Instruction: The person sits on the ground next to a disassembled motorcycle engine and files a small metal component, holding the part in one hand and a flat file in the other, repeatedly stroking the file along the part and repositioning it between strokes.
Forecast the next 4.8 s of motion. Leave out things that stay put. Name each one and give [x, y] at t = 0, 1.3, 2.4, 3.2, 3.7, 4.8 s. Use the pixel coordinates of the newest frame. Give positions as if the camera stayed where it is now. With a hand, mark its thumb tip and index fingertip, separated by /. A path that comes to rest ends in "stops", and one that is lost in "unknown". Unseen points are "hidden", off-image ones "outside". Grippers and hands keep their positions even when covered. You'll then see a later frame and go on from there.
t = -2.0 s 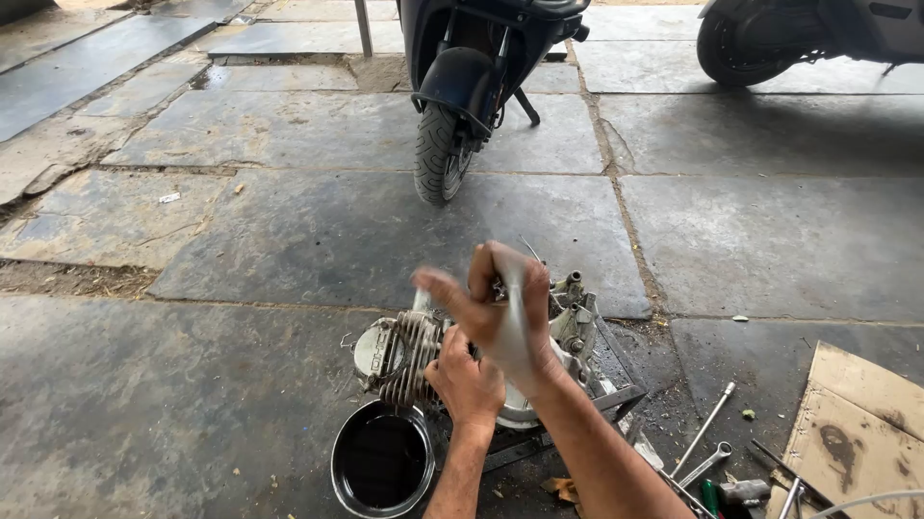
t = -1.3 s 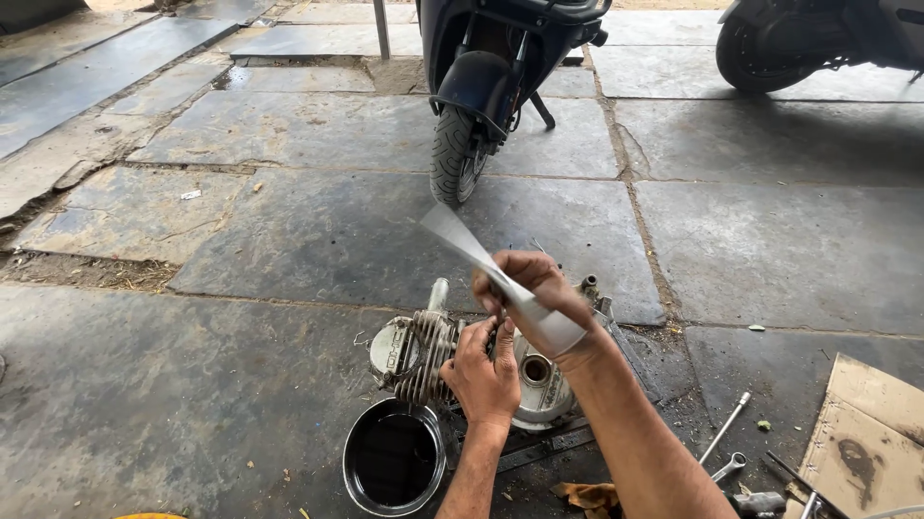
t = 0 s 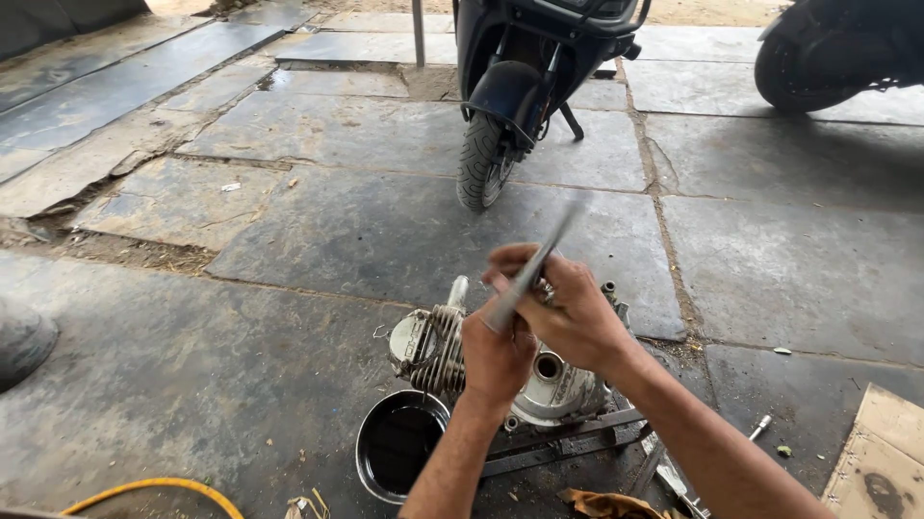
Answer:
metal T-handle socket wrench: [531, 270] [537, 269] [527, 248] [533, 297] [526, 297] [587, 349]
left hand: [527, 297]/[535, 303] [539, 298]/[536, 294] [534, 300]/[537, 287] [532, 307]/[534, 292] [526, 309]/[539, 291] [582, 411]/[559, 408]
right hand: [502, 277]/[502, 275] [524, 287]/[523, 251] [538, 271]/[533, 224] [526, 228]/[505, 226] [540, 228]/[542, 253] [570, 356]/[568, 313]

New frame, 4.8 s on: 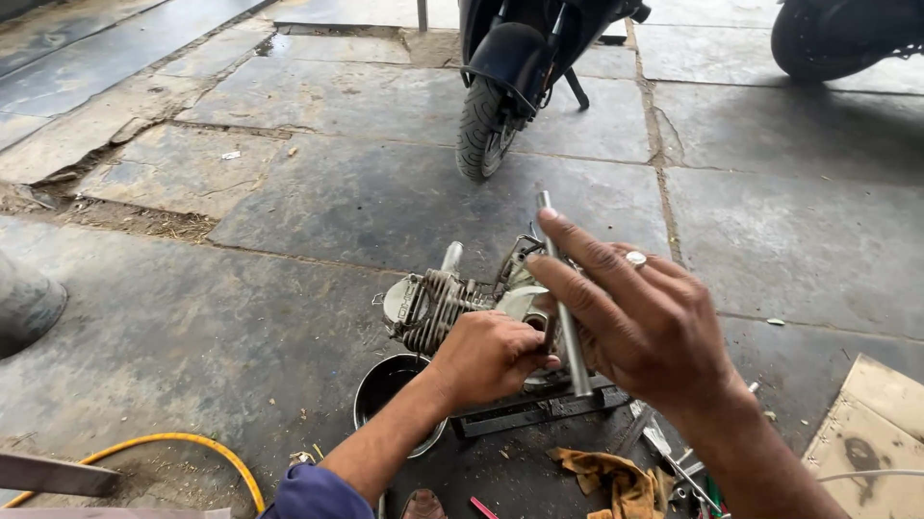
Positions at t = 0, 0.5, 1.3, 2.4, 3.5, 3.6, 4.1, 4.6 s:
metal T-handle socket wrench: [560, 300] [563, 318] [626, 382] [617, 411] [629, 356] [628, 357] [627, 369] [599, 392]
left hand: [557, 363]/[536, 360] [554, 371]/[544, 369] [554, 373]/[549, 368] [545, 367]/[560, 364] [588, 390]/[567, 372] [583, 385]/[568, 370] [562, 376]/[560, 370] [559, 389]/[538, 381]
right hand: [538, 301]/[535, 259] [543, 317]/[543, 277] [639, 369]/[618, 402] [565, 424]/[580, 422] [584, 333]/[574, 376] [584, 330]/[574, 372] [564, 360]/[572, 365] [577, 416]/[560, 403]

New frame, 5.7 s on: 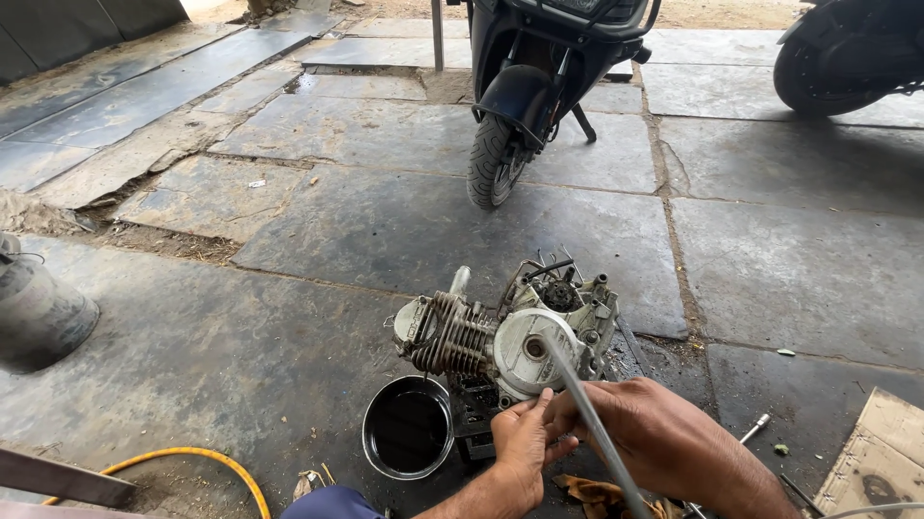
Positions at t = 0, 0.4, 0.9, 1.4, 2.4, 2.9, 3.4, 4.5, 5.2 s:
metal T-handle socket wrench: [591, 420] [610, 413] [597, 394] [595, 365] [584, 406] [599, 404] [579, 420] [591, 423] [614, 408]
left hand: [547, 392]/[563, 401] [547, 397]/[567, 403] [547, 400]/[563, 401] [574, 384]/[561, 388] [581, 397]/[584, 374] [579, 400]/[581, 380] [587, 421]/[575, 408] [582, 402]/[576, 374] [582, 403]/[576, 402]
right hand: [574, 441]/[557, 425] [576, 453]/[553, 424] [578, 406]/[565, 391] [564, 392]/[572, 367] [577, 419]/[562, 395] [573, 426]/[557, 395] [571, 445]/[565, 415] [555, 384]/[571, 418] [603, 406]/[590, 422]

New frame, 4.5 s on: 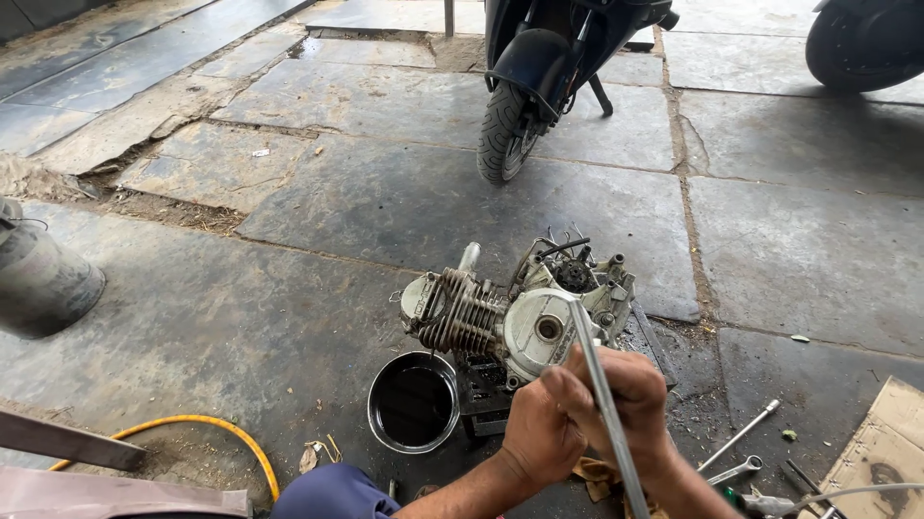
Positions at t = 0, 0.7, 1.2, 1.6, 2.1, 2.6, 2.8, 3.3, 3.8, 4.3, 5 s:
metal T-handle socket wrench: [606, 407] [634, 394] [642, 406] [634, 396] [629, 410] [639, 394] [636, 405] [615, 402] [604, 412] [566, 407] [576, 333]
left hand: [597, 385]/[591, 355] [598, 385]/[592, 384] [596, 388]/[598, 380] [603, 389]/[593, 371] [606, 390]/[587, 393] [600, 382]/[590, 384] [604, 386]/[593, 396] [606, 388]/[594, 391] [606, 401]/[585, 394] [595, 415]/[589, 384] [604, 386]/[603, 364]
right hand: [571, 366]/[586, 401] [626, 393]/[609, 408] [581, 394]/[603, 411] [583, 409]/[609, 408] [662, 388]/[611, 414] [585, 378]/[617, 401] [633, 408]/[609, 417] [575, 398]/[603, 415] [557, 383]/[569, 415] [564, 429]/[543, 377] [561, 388]/[560, 397]

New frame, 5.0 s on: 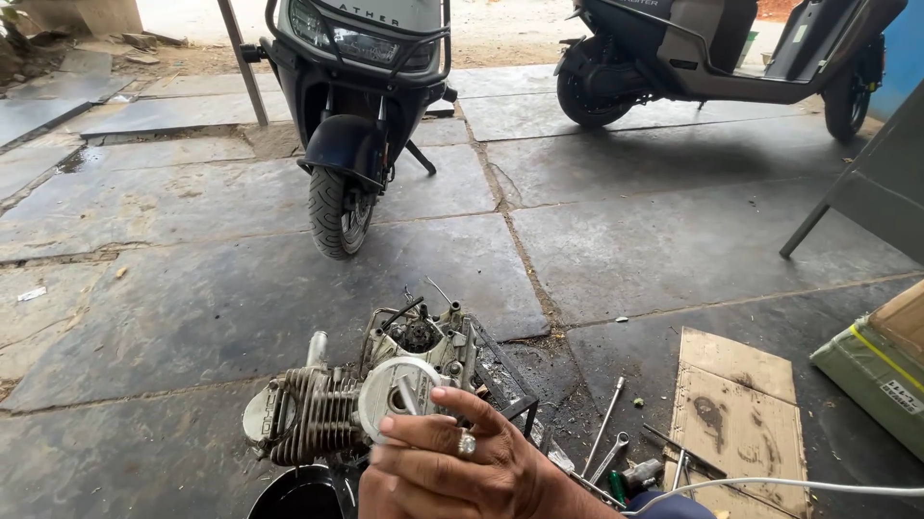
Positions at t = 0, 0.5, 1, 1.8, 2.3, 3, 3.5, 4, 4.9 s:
metal T-handle socket wrench: [411, 408] outside outside [439, 517] outside [494, 511] [474, 377] [470, 367] [466, 450]
left hand: [457, 447]/[454, 423] [447, 451]/[448, 451] [454, 458]/[444, 463] [462, 472]/[455, 465] [470, 473]/[458, 466] [459, 450]/[460, 426] [475, 401]/[474, 374] [477, 398]/[481, 393] [487, 430]/[473, 394]
right hand: [398, 480]/[397, 490] [404, 452]/[436, 463] [416, 463]/[437, 460] [409, 436]/[436, 429] [432, 442]/[447, 441] [438, 464]/[456, 453] [407, 420]/[416, 356] [440, 386]/[440, 356] [425, 451]/[457, 436]

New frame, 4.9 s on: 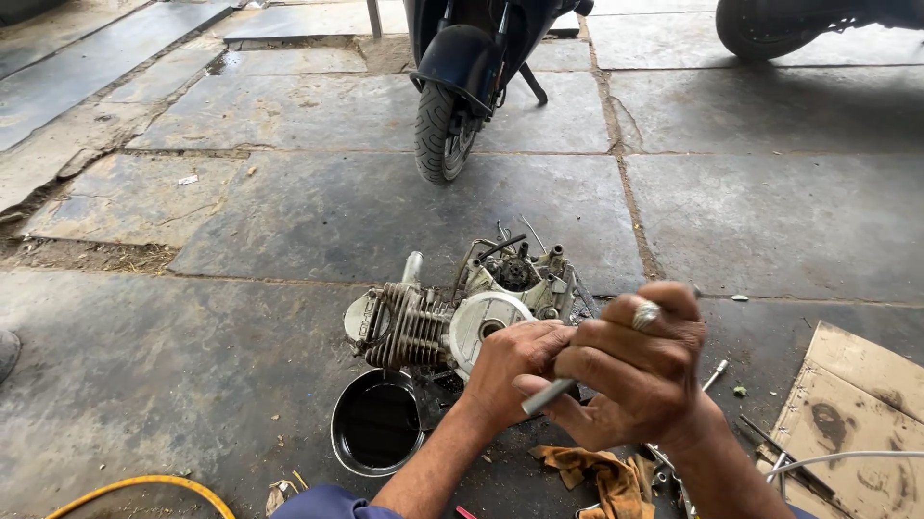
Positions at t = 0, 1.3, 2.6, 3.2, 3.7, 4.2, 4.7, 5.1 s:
metal T-handle socket wrench: [566, 383] [621, 332] [619, 338] [633, 314] [653, 317] [618, 321] [649, 333] [631, 343]
left hand: [589, 370]/[576, 332] [594, 337]/[584, 333] [586, 335]/[590, 328] [602, 341]/[608, 303] [588, 334]/[595, 325] [609, 353]/[587, 335] [596, 346]/[602, 335] [596, 352]/[580, 325]
right hand: [530, 374]/[563, 367] [653, 333]/[601, 320] [623, 298]/[586, 309] [659, 328]/[607, 312] [655, 286]/[624, 297] [689, 330]/[640, 313] [668, 267]/[630, 298] [642, 329]/[627, 309]

